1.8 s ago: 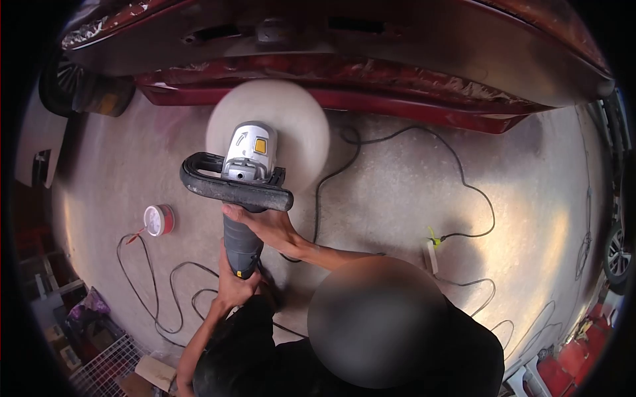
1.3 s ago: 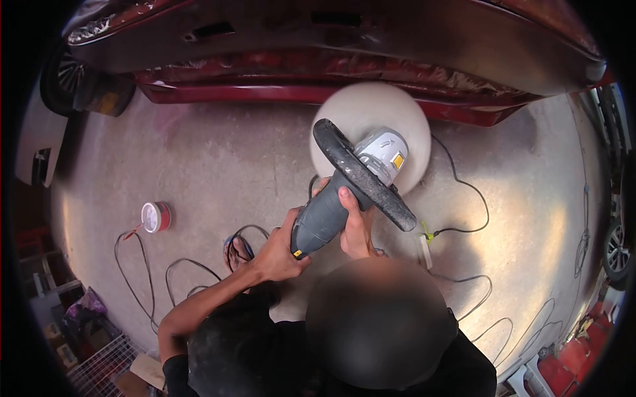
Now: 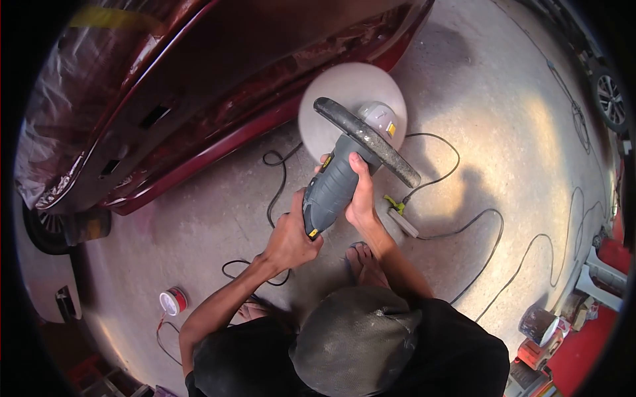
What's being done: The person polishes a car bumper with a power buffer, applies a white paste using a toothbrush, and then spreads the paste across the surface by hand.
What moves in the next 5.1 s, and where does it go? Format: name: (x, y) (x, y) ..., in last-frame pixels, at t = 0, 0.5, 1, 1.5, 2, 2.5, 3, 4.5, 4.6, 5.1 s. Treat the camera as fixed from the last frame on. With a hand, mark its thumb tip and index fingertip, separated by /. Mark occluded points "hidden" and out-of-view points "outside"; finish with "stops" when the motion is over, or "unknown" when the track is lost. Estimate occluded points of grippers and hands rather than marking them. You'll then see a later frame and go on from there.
gray power buffer with white pad: (358, 145) (322, 166) (330, 167) (366, 139) (260, 203) (346, 150) (267, 204) (201, 235) (202, 232) (244, 195)
left hand: (317, 233)/(306, 188) (296, 256)/(279, 214) (301, 256)/(288, 215) (328, 224)/(317, 181) (262, 291)/(246, 257) (308, 248)/(304, 207) (264, 290)/(249, 258) (195, 293)/(176, 272) (193, 286)/(177, 267) (210, 238)/(194, 217)
right hand: (351, 154)/(331, 152) (310, 183)/(301, 173) (311, 181)/(308, 174) (362, 143)/(345, 143) (236, 234)/(235, 227) (322, 159)/(323, 156) (244, 234)/(244, 223) (199, 267)/(200, 267) (201, 261)/(200, 260) (229, 227)/(217, 203)

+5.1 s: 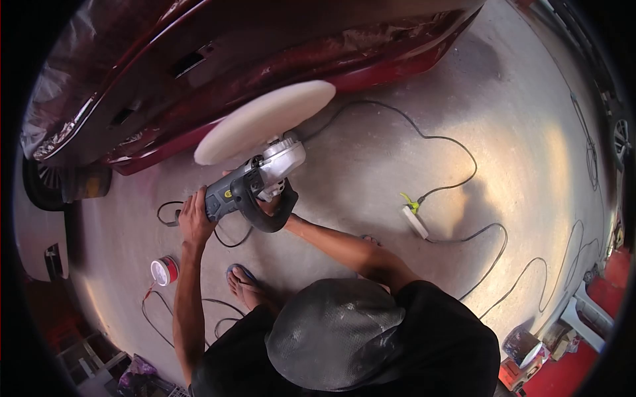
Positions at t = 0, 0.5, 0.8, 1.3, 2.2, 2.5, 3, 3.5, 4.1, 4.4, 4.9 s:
gray power buffer with white pad: (260, 169) (342, 138) (279, 162) (224, 200) (295, 176) (288, 180) (367, 150) (318, 171) (360, 152) stops
left hand: (216, 209)/(203, 184) (266, 187)/(271, 151) (232, 207)/(225, 180) (232, 265)/(210, 245) (291, 264)/(278, 234) (288, 266)/(273, 237) (334, 240)/(327, 203) (312, 261)/(298, 228) (333, 245)/(322, 207) stops
right hand: (241, 200)/(231, 173) (332, 160)/(322, 137) (271, 185)/(268, 164) (227, 244)/(226, 224) (298, 201)/(278, 198) (297, 206)/(276, 201) (367, 165)/(336, 158) (321, 188)/(298, 188) (367, 164)/(333, 160) stops

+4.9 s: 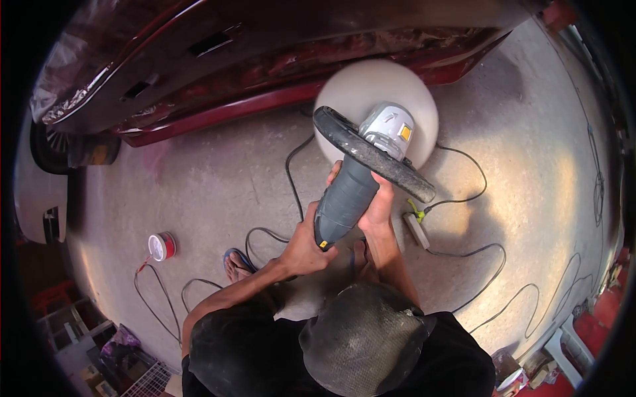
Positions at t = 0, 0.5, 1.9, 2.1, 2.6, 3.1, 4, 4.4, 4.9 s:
gray power buffer with white pad: (372, 154) (362, 155) (322, 164) (316, 164) (284, 171) (225, 186) (223, 191) (313, 176) (230, 185)
left hand: (334, 244)/(327, 205) (327, 245)/(320, 204) (305, 252)/(294, 215) (301, 254)/(290, 219) (282, 260)/(268, 226) (262, 258)/(251, 246) (263, 262)/(247, 245) (294, 249)/(280, 219) (264, 257)/(249, 240)
right hand: (378, 167)/(344, 159) (365, 170)/(333, 161) (326, 175)/(297, 174) (319, 180)/(291, 179) (276, 195)/(270, 190) (224, 209)/(223, 200) (225, 215)/(227, 200) (322, 197)/(297, 189) (227, 205)/(226, 196)

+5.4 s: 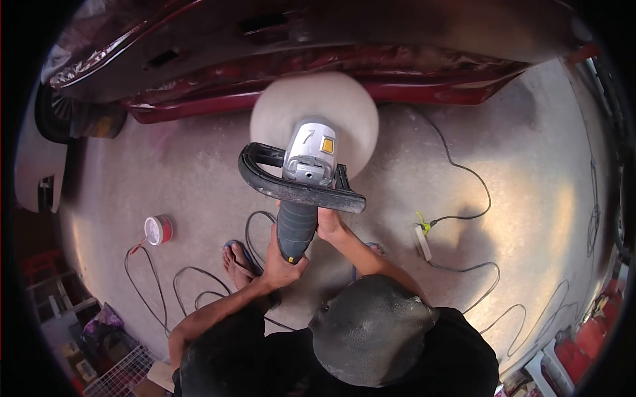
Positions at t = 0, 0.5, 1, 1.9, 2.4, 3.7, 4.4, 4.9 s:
gray power buffer with white pad: (307, 170) (252, 173) (302, 175) (361, 172) (300, 176) (390, 168) (316, 180) (403, 166)
left hand: (303, 253)/(288, 222) (285, 260)/(258, 237) (304, 265)/(288, 235) (331, 257)/(322, 219) (299, 265)/(283, 235) (342, 248)/(335, 206) (293, 258)/(278, 221) (337, 238)/(339, 196)
right hand: (311, 191)/(292, 184) (254, 187)/(248, 180) (304, 186)/(282, 189) (377, 189)/(332, 183) (301, 198)/(289, 194) (411, 184)/(365, 166) (320, 198)/(299, 192) (419, 185)/(377, 159)

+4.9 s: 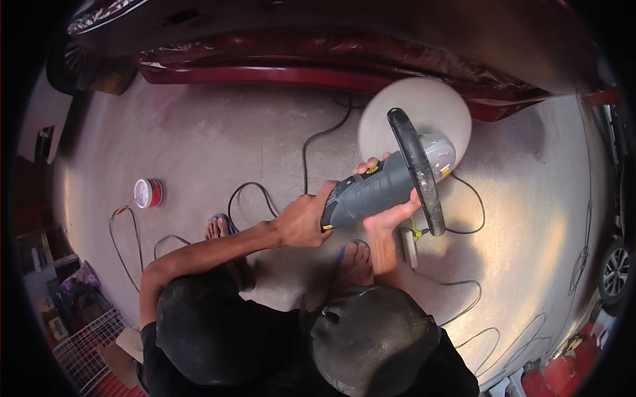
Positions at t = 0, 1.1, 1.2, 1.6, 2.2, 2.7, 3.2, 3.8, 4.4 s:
gray power buffer with white pad: (407, 167) (209, 142) (196, 140) (180, 143) (187, 141) (263, 154) (217, 146) (235, 145) (156, 135)
left hand: (327, 229)/(337, 186) (187, 215)/(183, 185) (180, 211)/(175, 184) (175, 209)/(166, 187) (184, 213)/(173, 192) (221, 227)/(224, 192) (204, 223)/(196, 195) (210, 220)/(209, 185) (163, 207)/(155, 187)
right hand: (421, 189)/(382, 156) (215, 180)/(210, 168) (199, 177)/(197, 164) (180, 161)/(181, 159) (179, 162)/(185, 156) (250, 169)/(235, 153) (206, 164)/(209, 158) (218, 156)/(213, 152) (149, 152)/(154, 147)

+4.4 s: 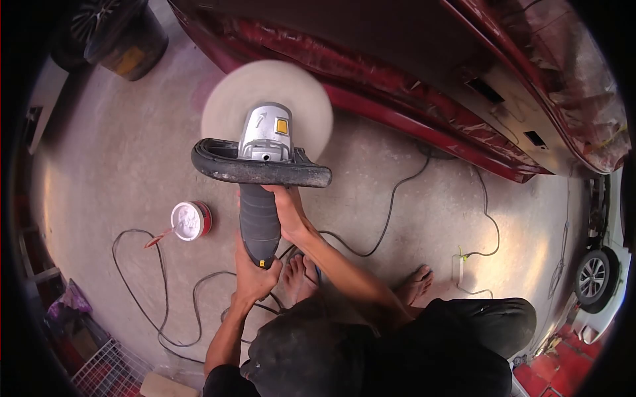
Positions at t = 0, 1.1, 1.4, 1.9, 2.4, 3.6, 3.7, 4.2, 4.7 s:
gray power buffer with white pad: (263, 159) (328, 181) (258, 149) (338, 184) (250, 146) (353, 190) (360, 194) (239, 151) (306, 180)
left hand: (274, 255)/(255, 229) (305, 271)/(285, 236) (264, 254)/(242, 222) (313, 275)/(292, 238) (260, 250)/(239, 220) (319, 269)/(306, 235) (322, 271)/(310, 236) (259, 244)/(246, 221) (291, 261)/(279, 231)
right hand: (262, 184)/(256, 174) (335, 199)/(298, 193) (258, 161)/(241, 160) (343, 200)/(307, 193) (248, 160)/(238, 159) (368, 207)/(323, 198) (376, 210)/(332, 200) (229, 172)/(229, 162) (303, 200)/(286, 198)

